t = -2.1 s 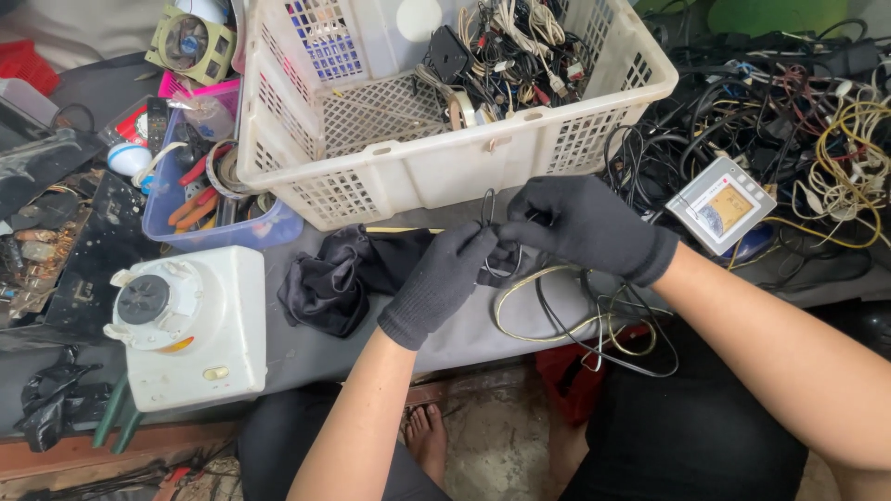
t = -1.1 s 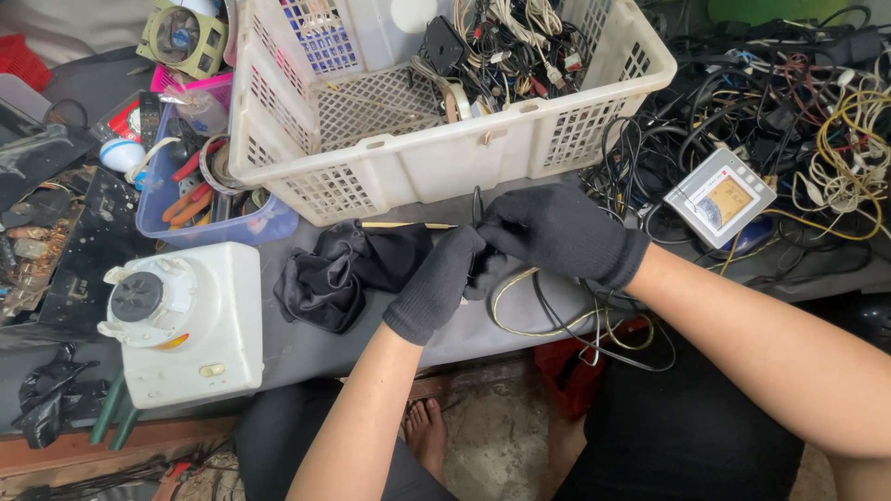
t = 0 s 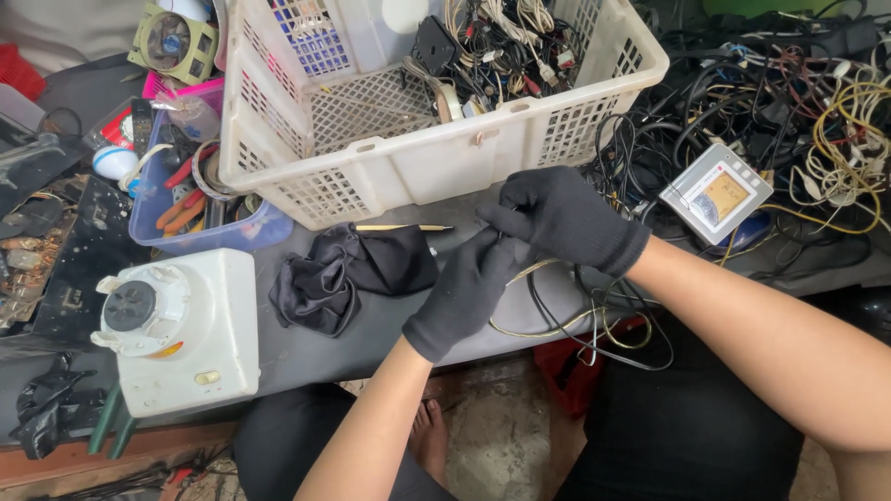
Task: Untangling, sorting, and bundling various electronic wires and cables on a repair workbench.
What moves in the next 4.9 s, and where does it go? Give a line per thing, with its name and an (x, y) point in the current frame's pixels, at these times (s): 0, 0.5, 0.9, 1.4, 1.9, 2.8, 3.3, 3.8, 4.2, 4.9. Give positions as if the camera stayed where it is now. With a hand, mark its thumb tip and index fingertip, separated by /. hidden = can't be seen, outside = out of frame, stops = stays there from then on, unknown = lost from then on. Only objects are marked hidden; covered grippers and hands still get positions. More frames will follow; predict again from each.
thin black USB cable: (498, 234) (491, 217) (491, 206) (484, 210) (413, 200) (425, 223) (411, 217) (440, 231) (474, 234) (491, 233)
left hand: (510, 250)/(521, 258) (490, 228)/(498, 246) (492, 223)/(493, 220) (488, 223)/(487, 239) (405, 182)/(426, 189) (414, 186)/(438, 213) (397, 193)/(418, 213) (421, 190)/(457, 216) (470, 193)/(476, 239) (497, 235)/(496, 262)
right hand: (479, 210)/(515, 225) (499, 189)/(499, 197) (501, 184)/(503, 195) (486, 194)/(489, 215) (491, 238)/(493, 254) (462, 264)/(478, 284) (469, 251)/(485, 256) (483, 231)/(487, 233) (496, 205)/(508, 207) (487, 200)/(487, 194)

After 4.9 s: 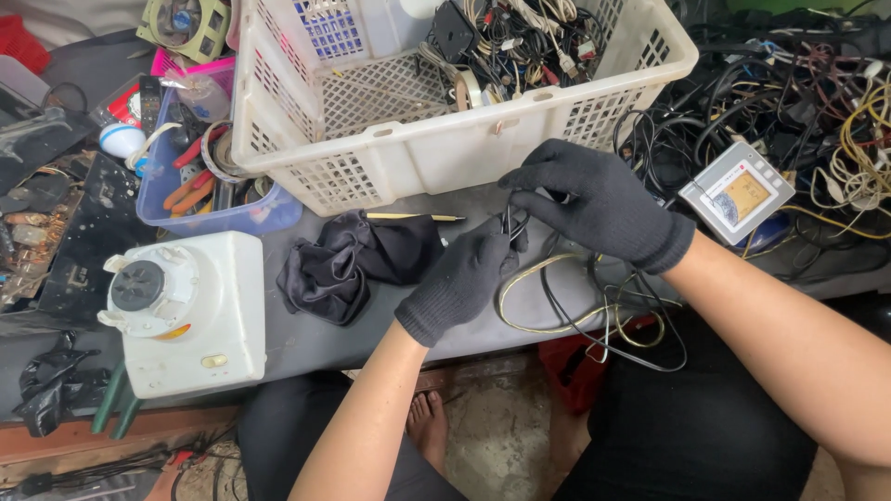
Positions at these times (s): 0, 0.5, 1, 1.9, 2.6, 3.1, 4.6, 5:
thin black USB cable: (510, 225) (498, 203) (504, 214) (505, 211) (512, 221) (503, 239) (481, 187) (456, 181)
roll of clear tape: (468, 90) (468, 90) (468, 90) (468, 90) (468, 90) (468, 90) (481, 102) (504, 60)
left hand: (514, 228)/(512, 256) (504, 215)/(501, 224) (515, 217)/(509, 227) (521, 233)/(507, 249) (528, 228)/(508, 240) (521, 232)/(523, 242) (473, 210)/(479, 231) (453, 206)/(461, 214)
right hand: (508, 192)/(508, 185) (514, 183)/(526, 203) (504, 199)/(505, 204) (507, 192)/(505, 193) (508, 177)/(516, 190) (502, 209)/(528, 221) (487, 105)/(499, 100) (500, 134)/(541, 117)

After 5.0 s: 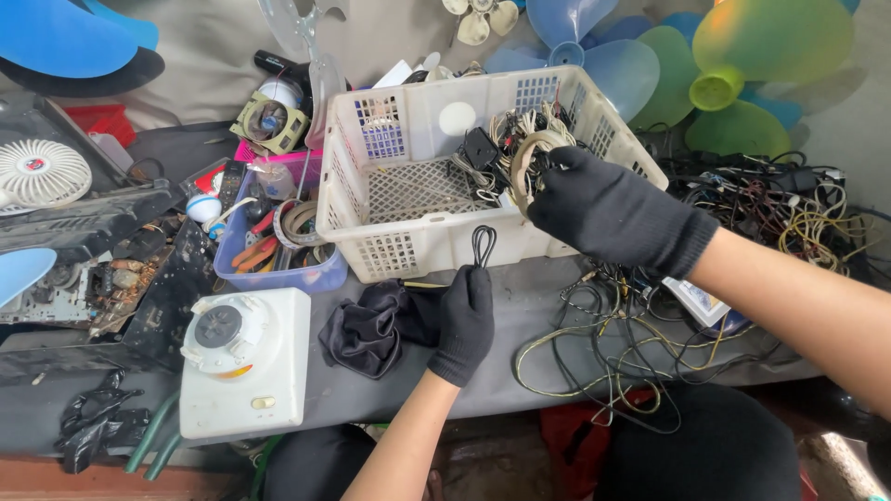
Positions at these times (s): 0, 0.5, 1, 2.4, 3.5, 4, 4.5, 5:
thin black USB cable: (482, 253) (465, 242) (484, 249) (502, 266) (518, 295) (514, 261) (507, 251) (512, 258)
roll of clear tape: (536, 170) (535, 228) (525, 254) (506, 242) (524, 251) (541, 254) (529, 275) (531, 279)
left hand: (479, 273)/(483, 281) (466, 270)/(475, 265) (482, 275)/(486, 264) (492, 277)/(493, 309) (521, 302)/(507, 315) (499, 290)/(490, 302) (504, 273)/(490, 285) (504, 286)/(494, 288)
right hand: (531, 218)/(561, 209) (517, 268)/(521, 263) (512, 272)/(512, 267) (523, 274)/(522, 265) (523, 291)/(518, 282) (514, 291)/(524, 273) (517, 305)/(526, 283) (529, 279)/(532, 296)

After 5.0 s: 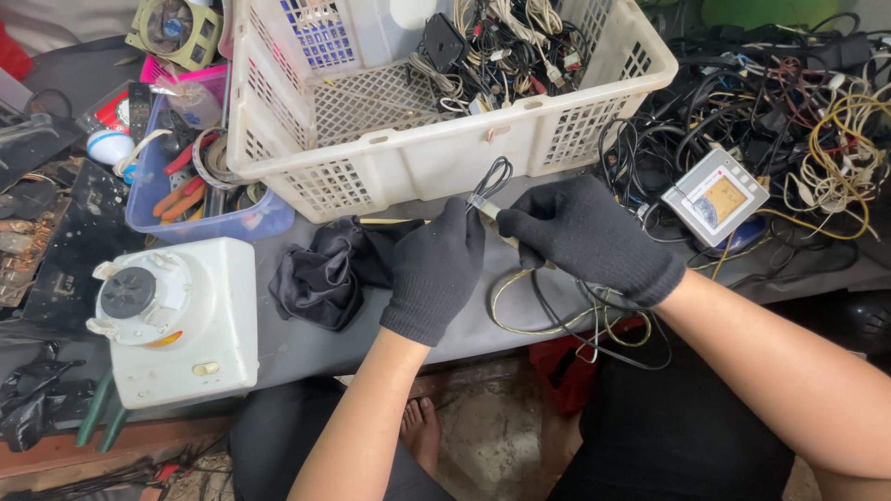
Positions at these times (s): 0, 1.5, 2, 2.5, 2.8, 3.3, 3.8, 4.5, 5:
thin black USB cable: (483, 191) (527, 257) (490, 223) (482, 197) (476, 180) (499, 191) (490, 193) (490, 206) (474, 203)
roll of clear tape: (501, 220) (495, 204) (484, 183) (545, 191) (503, 208) (513, 253) (497, 231) (474, 199) (513, 161)
left hand: (475, 225)/(463, 229) (511, 258)/(483, 284) (489, 223)/(476, 251) (514, 241)/(499, 250) (464, 205)/(459, 228) (496, 221)/(474, 218) (473, 208)/(476, 231) (475, 209)/(488, 262) (489, 210)/(473, 199)
right hand: (499, 219)/(505, 239) (512, 211)/(493, 229) (491, 236)/(502, 230) (526, 145)/(521, 211) (498, 208)/(527, 265) (487, 210)/(504, 229) (480, 212)/(495, 241) (488, 213)/(489, 216) (484, 199)/(486, 198)

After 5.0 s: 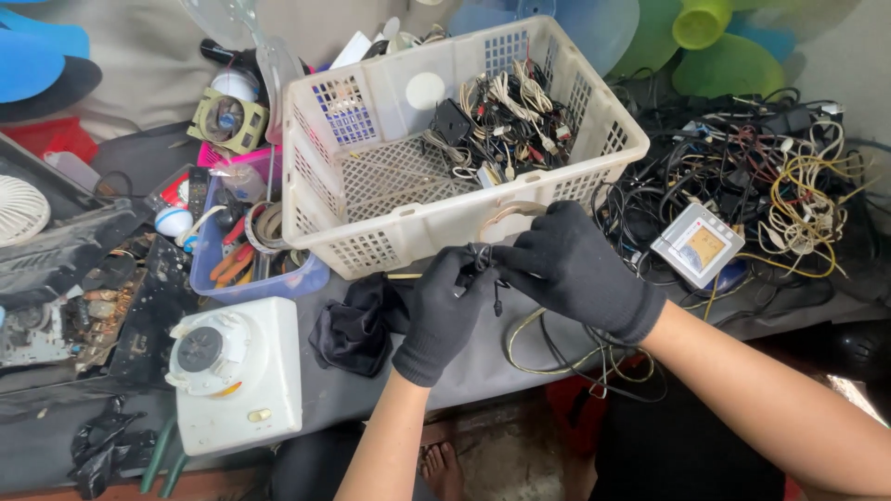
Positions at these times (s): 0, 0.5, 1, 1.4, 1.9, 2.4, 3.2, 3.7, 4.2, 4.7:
thin black USB cable: (484, 262) (475, 254) (480, 236) (480, 227) (482, 223) (482, 219) stops
roll of clear tape: (515, 225) (492, 192) (473, 184) (458, 175) (463, 165) (469, 160) stops
yellow utility knife: (406, 276) (406, 276) (406, 276) (406, 276) (406, 276) (406, 276) (464, 273) (539, 257) (530, 244) (527, 255)
left hand: (497, 267)/(484, 258) (507, 241)/(497, 251) (497, 222)/(498, 234) (490, 218)/(491, 225) (492, 218)/(492, 221) (487, 220)/(490, 218) stops
right hand: (493, 262)/(495, 261) (485, 216)/(512, 211) (478, 175)/(497, 174) (467, 184)/(481, 166) (463, 182)/(429, 145) (470, 301)/(479, 295) (459, 286)/(460, 276) (528, 234)/(532, 230) (519, 260)/(511, 247) (525, 269)/(522, 270)

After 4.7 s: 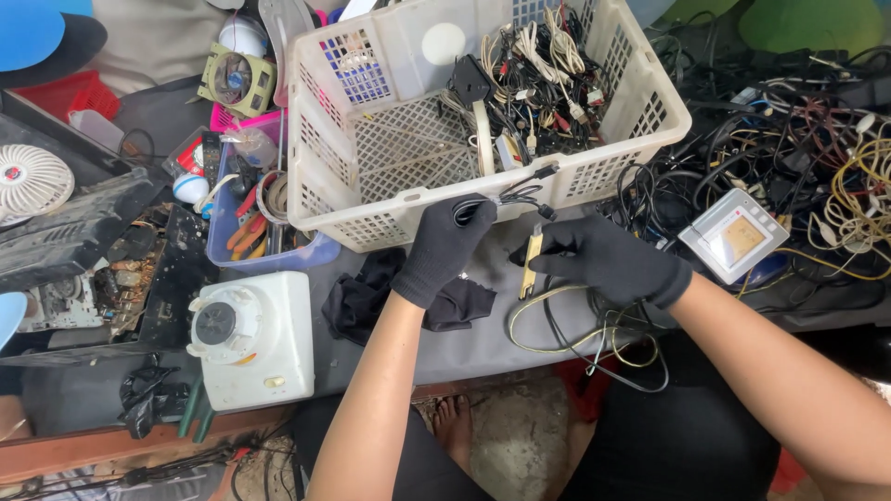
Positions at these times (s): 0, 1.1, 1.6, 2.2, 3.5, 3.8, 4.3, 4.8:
thin black USB cable: (494, 200) (492, 205) (484, 247) (507, 269) (501, 251) (513, 256) (506, 249) (493, 253)
yellow utility knife: (532, 262) (523, 202) (549, 211) (572, 219) stops
left hand: (496, 204)/(495, 204) (495, 212)/(498, 206) (484, 252)/(484, 250) (504, 266)/(507, 264) (514, 252)/(516, 240) (509, 246)/(512, 248) (508, 244)/(498, 250) (457, 226)/(476, 246)
right hand: (533, 266)/(530, 266) (543, 209)/(541, 200) (563, 220)/(569, 218) (509, 258)/(530, 309) (518, 245)/(530, 264) (519, 254)/(533, 263) (512, 236)/(532, 262) (507, 257)/(503, 256)

